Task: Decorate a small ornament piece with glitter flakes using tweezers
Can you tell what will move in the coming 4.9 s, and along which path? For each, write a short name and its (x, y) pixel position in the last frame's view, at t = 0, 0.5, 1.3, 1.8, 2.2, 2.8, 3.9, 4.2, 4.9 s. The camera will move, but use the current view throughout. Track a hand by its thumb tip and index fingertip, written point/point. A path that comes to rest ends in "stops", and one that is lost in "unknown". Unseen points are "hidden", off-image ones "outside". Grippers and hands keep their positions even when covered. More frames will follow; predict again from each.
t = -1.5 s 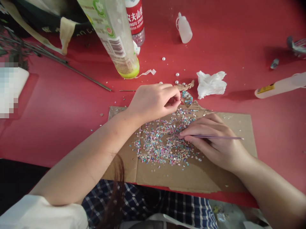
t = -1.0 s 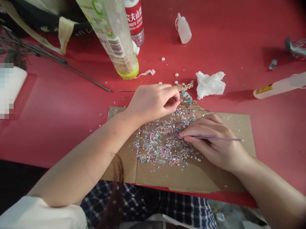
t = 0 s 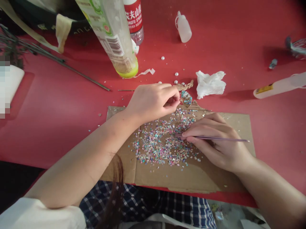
purple metal tweezers: (211, 138) (212, 137) (231, 141) (244, 131) (243, 126) (240, 127) stops
small glitter-covered ornament: (186, 98) (186, 98) (186, 103) (185, 110) (184, 112) (184, 112) (186, 113) stops
left hand: (174, 98)/(174, 101) (174, 98)/(175, 101) (175, 102)/(172, 106) (175, 107)/(170, 112) (174, 109)/(171, 113) (175, 110)/(172, 113) (178, 110)/(172, 116) stops
right hand: (188, 135)/(184, 139) (189, 133)/(183, 139) (198, 134)/(193, 138) (208, 123)/(203, 125) (210, 118)/(205, 123) (209, 118)/(204, 123) (208, 120)/(205, 124) (206, 120)/(204, 124) (207, 120)/(205, 121)

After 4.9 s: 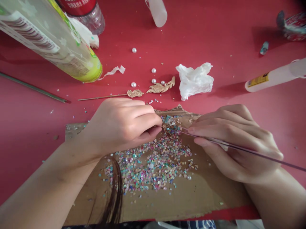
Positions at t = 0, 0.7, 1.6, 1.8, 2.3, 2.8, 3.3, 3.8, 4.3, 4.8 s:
purple metal tweezers: (238, 148) (238, 150) (234, 138) (234, 138) (234, 138) (233, 137) (233, 136) (249, 132) (226, 156) (220, 156)
small glitter-covered ornament: (170, 125) (170, 125) (171, 131) (173, 131) (173, 131) (170, 132) (170, 133) (170, 132) (171, 129) (171, 129)
left hand: (159, 122)/(154, 127) (159, 122)/(154, 128) (162, 127)/(156, 129) (164, 134)/(160, 134) (164, 131)/(163, 131) (161, 128)/(155, 131) (162, 128)/(155, 131) (162, 128)/(155, 131) (162, 126)/(153, 126) (161, 125)/(153, 127)
right hand: (195, 135)/(192, 137) (194, 136)/(191, 135) (194, 132)/(192, 138) (195, 132)/(193, 139) (195, 133)/(192, 139) (193, 133)/(190, 140) (191, 133)/(190, 142) (201, 128)/(197, 137) (183, 149)/(180, 155) (179, 150)/(176, 153)

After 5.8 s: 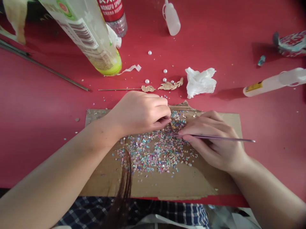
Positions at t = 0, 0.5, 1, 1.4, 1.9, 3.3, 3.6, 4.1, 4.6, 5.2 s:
purple metal tweezers: (213, 137) (213, 135) (222, 137) (233, 129) (232, 128) (229, 138) (214, 143) (211, 146) (209, 147) (190, 147)
right hand: (183, 133)/(180, 138) (183, 132)/(180, 137) (188, 133)/(184, 138) (196, 124)/(193, 128) (195, 124)/(192, 127) (191, 135)/(189, 139) (183, 137)/(179, 138) (181, 138)/(177, 139) (178, 141)/(173, 141) (166, 136)/(161, 139)

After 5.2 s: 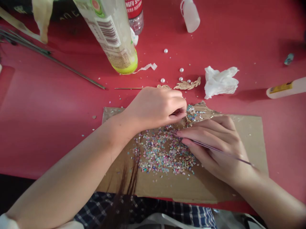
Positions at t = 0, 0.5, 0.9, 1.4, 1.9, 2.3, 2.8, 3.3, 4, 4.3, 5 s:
purple metal tweezers: (213, 149) (215, 145) (216, 143) (217, 142) (214, 143) (213, 142) (213, 143) (213, 143) (271, 134) (260, 134) (253, 133)
right hand: (184, 136)/(178, 138) (187, 135)/(180, 140) (187, 135)/(181, 140) (188, 133)/(181, 138) (186, 135)/(179, 139) (183, 135)/(178, 139) (184, 136)/(178, 139) (184, 135)/(178, 139) (227, 121)/(218, 124) (220, 121)/(211, 125) (214, 121)/(207, 124)

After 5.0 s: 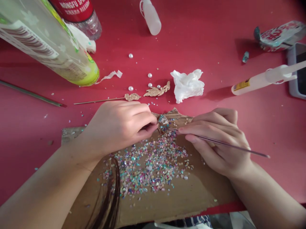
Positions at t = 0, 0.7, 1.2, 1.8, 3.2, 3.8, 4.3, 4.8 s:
purple metal tweezers: (220, 142) (221, 144) (220, 144) (224, 142) (221, 140) (220, 141) (220, 141) (231, 135)
right hand: (186, 132)/(179, 136) (186, 132)/(180, 136) (185, 133)/(179, 135) (188, 132)/(182, 135) (187, 130)/(182, 137) (187, 129)/(180, 137) (186, 130)/(180, 137) (194, 126)/(187, 132)

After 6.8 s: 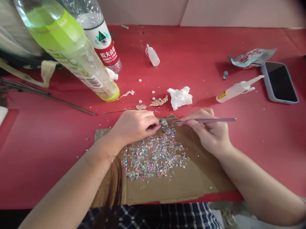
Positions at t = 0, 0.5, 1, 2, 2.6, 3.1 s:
purple metal tweezers: (205, 121) (203, 118) (202, 125) (194, 129) stops
right hand: (186, 120)/(179, 124) (189, 118)/(181, 120) (180, 126)/(178, 127) (173, 130)/(173, 136) stops

